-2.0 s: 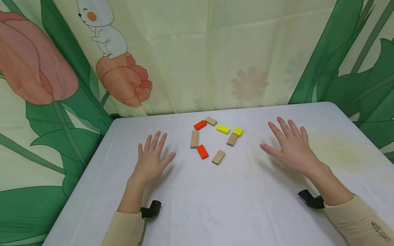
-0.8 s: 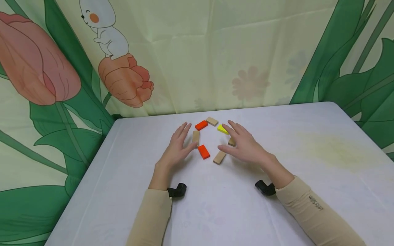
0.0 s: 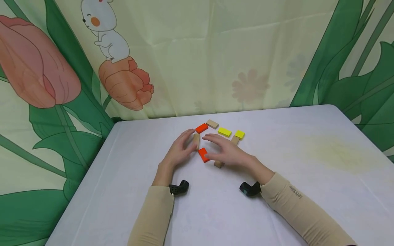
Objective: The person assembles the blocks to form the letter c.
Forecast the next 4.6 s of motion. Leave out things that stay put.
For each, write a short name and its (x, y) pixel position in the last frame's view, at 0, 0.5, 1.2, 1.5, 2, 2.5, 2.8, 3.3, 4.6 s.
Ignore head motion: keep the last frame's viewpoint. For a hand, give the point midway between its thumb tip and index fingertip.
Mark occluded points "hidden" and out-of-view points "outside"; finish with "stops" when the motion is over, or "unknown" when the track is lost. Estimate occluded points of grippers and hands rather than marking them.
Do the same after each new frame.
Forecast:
right hand: (206, 147) (205, 155) (206, 160) (206, 161) (205, 161) (205, 160) (205, 160) (205, 160) (211, 152)

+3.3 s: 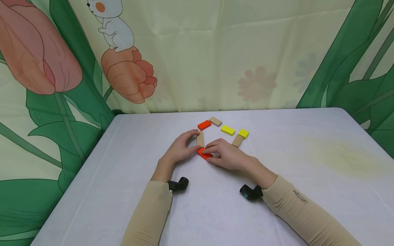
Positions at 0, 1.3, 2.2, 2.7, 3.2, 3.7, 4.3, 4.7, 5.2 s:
right hand: (207, 158) (214, 150) (223, 154) (224, 158) (225, 160) stops

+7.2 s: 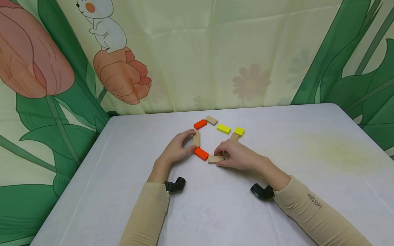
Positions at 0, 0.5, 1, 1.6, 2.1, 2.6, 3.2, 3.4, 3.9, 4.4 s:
right hand: (218, 162) (218, 161) (218, 160) (221, 152) (227, 145) (231, 142) (233, 143) stops

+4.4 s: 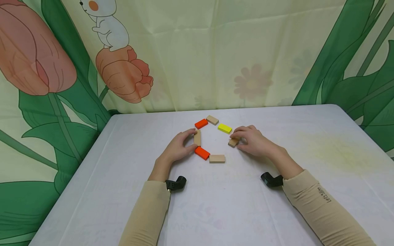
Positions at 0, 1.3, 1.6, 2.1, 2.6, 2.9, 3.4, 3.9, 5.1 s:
plain wooden block: (234, 141) (234, 141) (234, 142) (233, 141) (232, 141) (232, 141) (232, 143) (232, 146) (232, 154)
right hand: (237, 142) (235, 143) (235, 144) (234, 143) (233, 143) (232, 143) (232, 145) (232, 149) (232, 157)

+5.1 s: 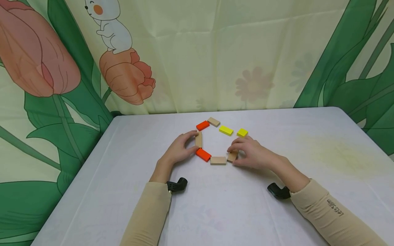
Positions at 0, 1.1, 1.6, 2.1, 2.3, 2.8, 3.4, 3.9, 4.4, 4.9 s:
right hand: (233, 159) (232, 162) (232, 162) (233, 159) (233, 157) (234, 149) (237, 142) (241, 138) (243, 136) (244, 136)

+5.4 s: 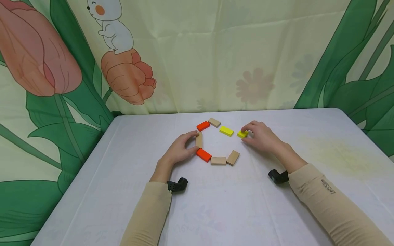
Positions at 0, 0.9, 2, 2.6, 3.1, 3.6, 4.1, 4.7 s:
yellow block: (243, 134) (242, 134) (237, 139) (236, 144) stops
right hand: (245, 137) (246, 136) (242, 141) (241, 146) (241, 147) (242, 148) (241, 148) (240, 142)

